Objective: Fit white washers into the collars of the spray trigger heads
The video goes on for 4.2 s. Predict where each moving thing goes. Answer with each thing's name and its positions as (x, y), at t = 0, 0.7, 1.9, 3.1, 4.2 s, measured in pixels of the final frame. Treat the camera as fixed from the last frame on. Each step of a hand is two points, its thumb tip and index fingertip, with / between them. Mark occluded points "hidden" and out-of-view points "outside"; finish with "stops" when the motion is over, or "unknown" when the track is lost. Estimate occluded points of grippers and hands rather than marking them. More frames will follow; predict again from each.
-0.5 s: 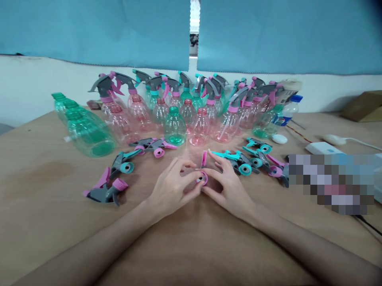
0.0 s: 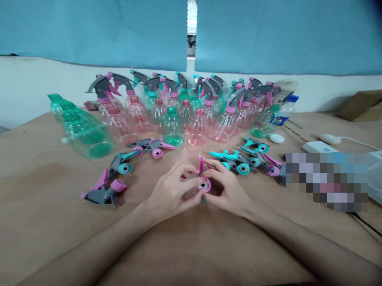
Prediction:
left hand: (200, 189)/(205, 183) (204, 198)/(206, 189) (205, 195)/(204, 189) (198, 194)/(199, 194) (206, 181)/(194, 187)
right hand: (201, 192)/(199, 183) (199, 198)/(199, 189) (198, 197)/(201, 191) (200, 196)/(196, 189) (201, 189)/(198, 182)

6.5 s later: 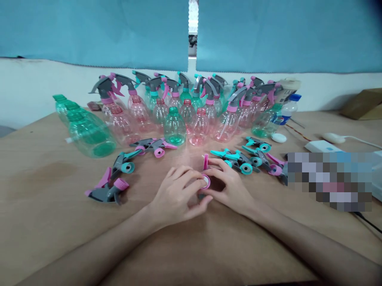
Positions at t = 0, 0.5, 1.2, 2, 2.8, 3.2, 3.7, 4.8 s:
pink and grey spray trigger head: (205, 178) (207, 178) (210, 176) (206, 181) (260, 156) (270, 172) stops
pink and grey spray trigger head: (159, 146) (159, 146) (159, 146) (159, 146) (159, 146) (159, 146) (170, 159) (210, 184)
pink and grey spray trigger head: (143, 145) (143, 145) (143, 145) (143, 145) (143, 145) hidden hidden (165, 157)
white washer: (205, 182) (207, 183) (209, 180) (205, 185) (254, 155) hidden hidden hidden
left hand: (207, 196)/(207, 189) (208, 200)/(207, 190) (214, 202)/(213, 188) (207, 194)/(207, 184) (191, 175)/(193, 170) (166, 158)/(164, 144) (170, 155)/(163, 150) (169, 158)/(171, 162)
right hand: (200, 190)/(200, 178) (202, 188)/(201, 177) (206, 187)/(205, 175) (204, 192)/(201, 180) (246, 163)/(252, 154) (220, 166)/(219, 155) (191, 186)/(185, 171) (207, 188)/(205, 177)

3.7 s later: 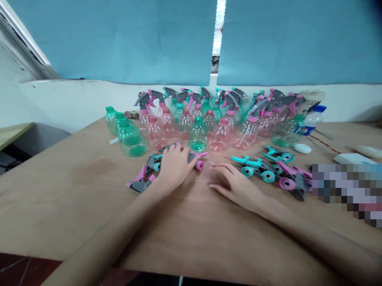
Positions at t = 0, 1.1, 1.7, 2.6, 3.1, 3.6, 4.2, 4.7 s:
pink and grey spray trigger head: (196, 160) (237, 182) (234, 180) (235, 175) stops
left hand: (196, 157)/(189, 152) (196, 158)/(197, 163) (232, 180)/(230, 179) (232, 184)/(234, 180) (228, 192)/(235, 180) (227, 191)/(235, 181) (233, 189)/(237, 181) (236, 189)/(236, 181)
right hand: (215, 185)/(210, 171) (233, 188)/(231, 177) (231, 190)/(232, 177) (235, 182)/(230, 173) (234, 183)/(230, 173) stops

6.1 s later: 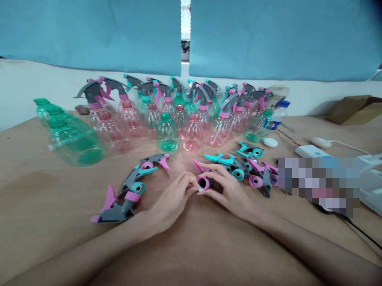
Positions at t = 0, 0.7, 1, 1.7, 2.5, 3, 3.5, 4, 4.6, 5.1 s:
white washer: (199, 188) (196, 183) (194, 181) (192, 181) (197, 191) (191, 208) (191, 208) (192, 196) (207, 189) (207, 190)
left hand: (195, 186)/(195, 193) (195, 182)/(196, 186) (197, 181)/(196, 189) (195, 182)/(198, 179) (200, 192)/(198, 193) (193, 183)/(193, 190) (196, 215)/(192, 206) (192, 193)/(198, 190) (199, 197)/(210, 195) (203, 209)/(208, 199)
right hand: (202, 191)/(198, 181) (200, 194)/(201, 180) (200, 196)/(200, 181) (201, 194)/(202, 180) (199, 203)/(199, 187) (201, 198)/(201, 185) (203, 196)/(204, 183) (202, 196)/(203, 182) (202, 198)/(202, 184) (201, 202)/(202, 186)

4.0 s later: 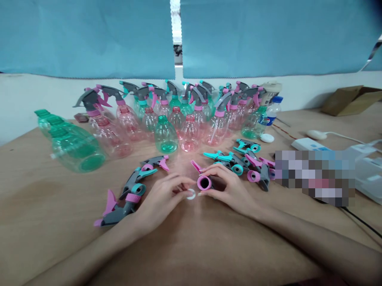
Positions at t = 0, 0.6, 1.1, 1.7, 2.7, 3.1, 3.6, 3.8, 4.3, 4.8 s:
pink and grey spray trigger head: (205, 182) (205, 184) (205, 186) (205, 187) (201, 190) (207, 177) (267, 130) (236, 160) stops
pink and grey spray trigger head: (119, 213) (119, 213) (119, 213) (119, 213) (119, 213) (119, 213) (119, 213) (119, 213) (118, 216) (119, 221)
white washer: (191, 194) (205, 186) (205, 188) hidden (200, 193) (207, 180) (264, 130) hidden hidden hidden
left hand: (192, 192)/(197, 189) (198, 195)/(208, 192) (202, 206)/(207, 196) (206, 210)/(207, 197) (203, 205)/(205, 200) (195, 193)/(200, 184) (189, 198)/(188, 201) (167, 188)/(169, 189) (131, 192)/(133, 183) (124, 238)/(123, 215)
right hand: (202, 193)/(202, 180) (201, 196)/(201, 182) (201, 199)/(200, 184) (200, 200)/(200, 185) (200, 201)/(198, 188) (204, 188)/(205, 178) (255, 137)/(257, 128) (237, 169)/(237, 158) (191, 187)/(188, 178) (148, 213)/(146, 213)

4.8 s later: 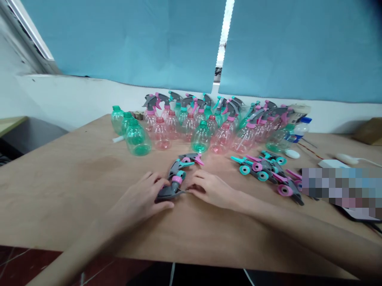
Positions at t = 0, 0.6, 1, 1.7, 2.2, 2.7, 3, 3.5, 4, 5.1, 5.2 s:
pink and grey spray trigger head: (169, 191) (205, 198) (239, 174) (236, 172) (236, 173) (237, 172) (236, 173) (235, 173) (235, 176) (235, 174) (236, 173)
white washer: hidden hidden (243, 174) (236, 175) (235, 176) (235, 174) (234, 176) (233, 176) hidden (230, 176) (231, 174)
left hand: (173, 204)/(170, 188) (209, 209)/(204, 198) (227, 181)/(235, 175) (231, 177)/(234, 174) (229, 179)/(234, 177) (228, 177)/(237, 174) (225, 176)/(235, 175) (226, 175)/(235, 176) (228, 176)/(231, 179) (229, 183)/(228, 182) (232, 180)/(226, 179)
right hand: (191, 190)/(188, 191) (216, 189)/(217, 198) (240, 182)/(235, 173) (235, 178)/(230, 169) (233, 181)/(232, 173) (234, 179)/(232, 172) (233, 179)/(231, 173) (232, 181)/(229, 174) (231, 184)/(229, 175) (233, 180)/(230, 172) (233, 179)/(230, 172)

